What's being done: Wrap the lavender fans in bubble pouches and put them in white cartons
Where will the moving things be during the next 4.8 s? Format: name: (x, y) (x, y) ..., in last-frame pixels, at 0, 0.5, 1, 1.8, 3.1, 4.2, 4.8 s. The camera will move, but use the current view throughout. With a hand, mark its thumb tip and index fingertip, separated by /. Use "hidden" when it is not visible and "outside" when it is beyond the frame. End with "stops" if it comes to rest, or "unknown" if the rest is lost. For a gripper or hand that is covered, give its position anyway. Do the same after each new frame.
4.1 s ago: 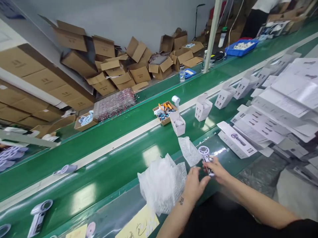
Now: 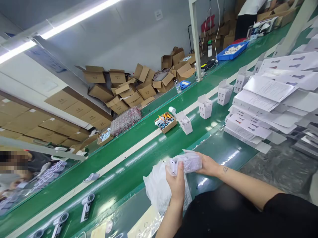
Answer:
lavender handheld fan: (183, 164) (186, 158) (177, 148) (167, 135) hidden hidden hidden
bubble wrap pouch: (183, 163) (185, 158) (177, 147) (167, 135) hidden hidden hidden
white fan carton: (193, 160) (191, 161) (182, 148) (172, 132) stops
lavender handheld fan: hidden hidden hidden hidden (141, 198) (199, 185) (206, 181)
bubble wrap pouch: hidden hidden hidden hidden (180, 178) (183, 167) (186, 166)
left hand: (179, 163)/(174, 161) (191, 160)/(185, 158) (192, 171)/(187, 164) (191, 199)/(184, 188) (146, 200)/(143, 206) (187, 176)/(190, 178) (195, 179)/(198, 181)

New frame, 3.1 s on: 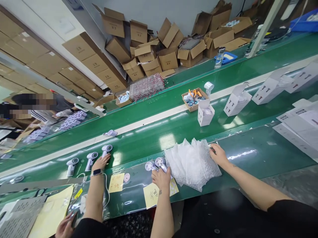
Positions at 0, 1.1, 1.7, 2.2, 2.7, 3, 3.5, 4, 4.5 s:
lavender handheld fan: (162, 165) (243, 178) (248, 176) (250, 177) (248, 171) (237, 149) (242, 153) stops
bubble wrap pouch: (208, 161) (215, 151) (223, 152) (229, 157) (242, 166) (237, 151) (242, 153) stops
lavender handheld fan: (151, 167) (151, 167) (151, 167) (151, 167) (151, 167) (153, 168) (187, 161) (228, 186) (236, 186)
left hand: (167, 168)/(162, 171) (219, 161)/(221, 164) (234, 168)/(237, 171) (243, 165)/(241, 168) (272, 184)/(273, 187) (166, 163)/(159, 166) (195, 171)/(192, 168) (199, 172)/(201, 173) (221, 169)/(220, 172)
right hand: (210, 149)/(208, 147) (245, 172)/(234, 162) (240, 162)/(244, 163) (247, 164)/(253, 169) (248, 162)/(243, 167) (234, 151)/(234, 142) (211, 160)/(207, 156) (229, 182)/(221, 174) (241, 180)/(229, 168)

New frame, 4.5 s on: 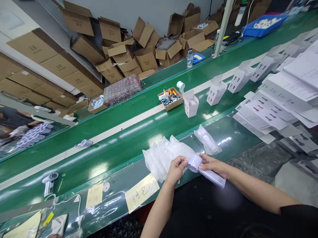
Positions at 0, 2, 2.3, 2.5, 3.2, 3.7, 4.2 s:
lavender handheld fan: (206, 172) hidden hidden (216, 133) (239, 119) (234, 123) (201, 101)
bubble wrap pouch: (183, 151) hidden hidden (196, 135) (217, 123) (218, 128) (189, 110)
white fan carton: hidden outside (299, 70) (244, 118) (231, 125) (232, 120) (199, 100)
right hand: (200, 167)/(194, 158) outside (289, 95)/(287, 97) (241, 128)/(240, 130) (226, 133)/(226, 128) (227, 133)/(226, 125) (201, 111)/(197, 104)

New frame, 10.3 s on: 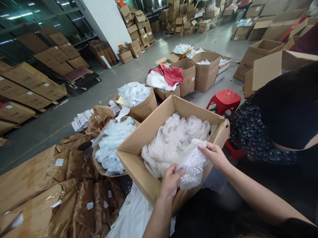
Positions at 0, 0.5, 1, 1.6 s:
bunch of bubble wrap pouches: (192, 165) (198, 177) (209, 156) (201, 187)
bubble wrap pouch: hidden hidden (177, 170) (183, 154)
left hand: (185, 171)/(183, 168) (189, 168)/(192, 173) (183, 160)/(180, 163) (183, 148)/(182, 145)
right hand: (199, 147)/(198, 151) (208, 182)/(202, 161) (226, 154)/(224, 152) (209, 170)/(205, 172)

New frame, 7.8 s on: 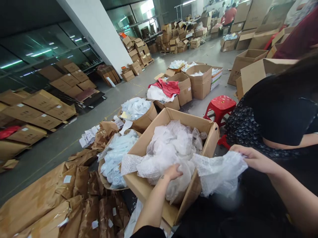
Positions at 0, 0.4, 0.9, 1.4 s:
bunch of bubble wrap pouches: (220, 172) (221, 171) (237, 199) (257, 215)
bubble wrap pouch: (179, 178) (185, 173) hidden hidden
left hand: (182, 170)/(180, 165) (185, 166)/(183, 157) (234, 208)/(215, 172) (243, 209)/(238, 190)
right hand: (235, 160)/(232, 160) (235, 162)/(229, 150) (254, 187)/(244, 167) (276, 215)/(264, 211)

